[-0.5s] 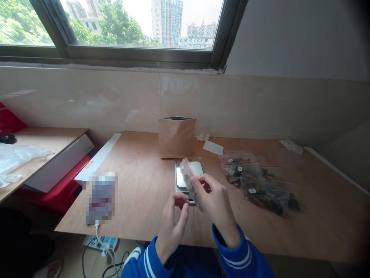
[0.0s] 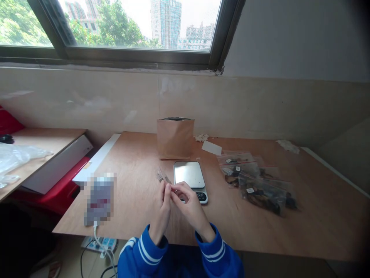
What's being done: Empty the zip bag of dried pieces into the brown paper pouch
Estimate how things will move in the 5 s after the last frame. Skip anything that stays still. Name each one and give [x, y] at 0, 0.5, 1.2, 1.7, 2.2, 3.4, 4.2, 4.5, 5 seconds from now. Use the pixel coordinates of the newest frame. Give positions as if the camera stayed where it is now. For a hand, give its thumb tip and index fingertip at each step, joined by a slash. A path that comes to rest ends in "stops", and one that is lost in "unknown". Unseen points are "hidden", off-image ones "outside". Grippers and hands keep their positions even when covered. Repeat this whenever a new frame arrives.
clear zip bag with white label: [168, 185] [170, 188] [180, 175] [171, 170] [167, 170] [167, 172] [169, 170] [169, 170] [167, 172]
handful of dried pieces: hidden hidden hidden hidden hidden [174, 167] [173, 110] [173, 116] hidden
left hand: [169, 184]/[174, 186] [173, 187]/[175, 192] [160, 182]/[160, 193] [156, 168]/[167, 161] [159, 168]/[166, 163] [158, 170]/[166, 167] [159, 170]/[168, 167] [159, 170]/[167, 167] [158, 172]/[165, 169]
right hand: [170, 191]/[165, 186] [174, 188]/[166, 184] [197, 167]/[193, 165] [181, 162]/[178, 163] [161, 173]/[158, 163] [167, 166]/[164, 166] [171, 110]/[169, 110] [170, 116]/[171, 113] [169, 124]/[172, 126]

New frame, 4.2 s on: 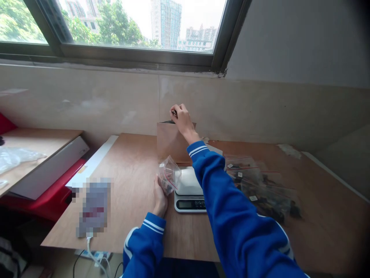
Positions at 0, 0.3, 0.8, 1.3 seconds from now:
brown paper pouch: [175, 142] [175, 142] [175, 149] [174, 153]
right hand: [172, 113]/[170, 113] [170, 119]/[172, 116] [169, 128]/[173, 130] [167, 132]/[169, 133]

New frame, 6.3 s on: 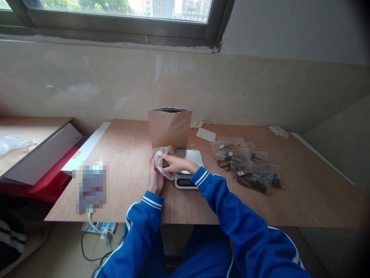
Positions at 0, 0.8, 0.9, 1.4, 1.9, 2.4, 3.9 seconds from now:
handful of dried pieces: [165, 163] [163, 163] [163, 164] [164, 158] [181, 105] [169, 105] hidden
left hand: [154, 158]/[156, 151] [152, 158]/[153, 151] [153, 158]/[153, 151] [156, 159]/[159, 156] [153, 160]/[159, 155] [153, 161]/[159, 155] [156, 156]/[158, 159]
right hand: [160, 171]/[156, 166] [155, 167]/[154, 166] [154, 168]/[155, 167] [158, 159]/[158, 156] [174, 101]/[174, 99] [166, 107]/[162, 104] [169, 139]/[169, 145]

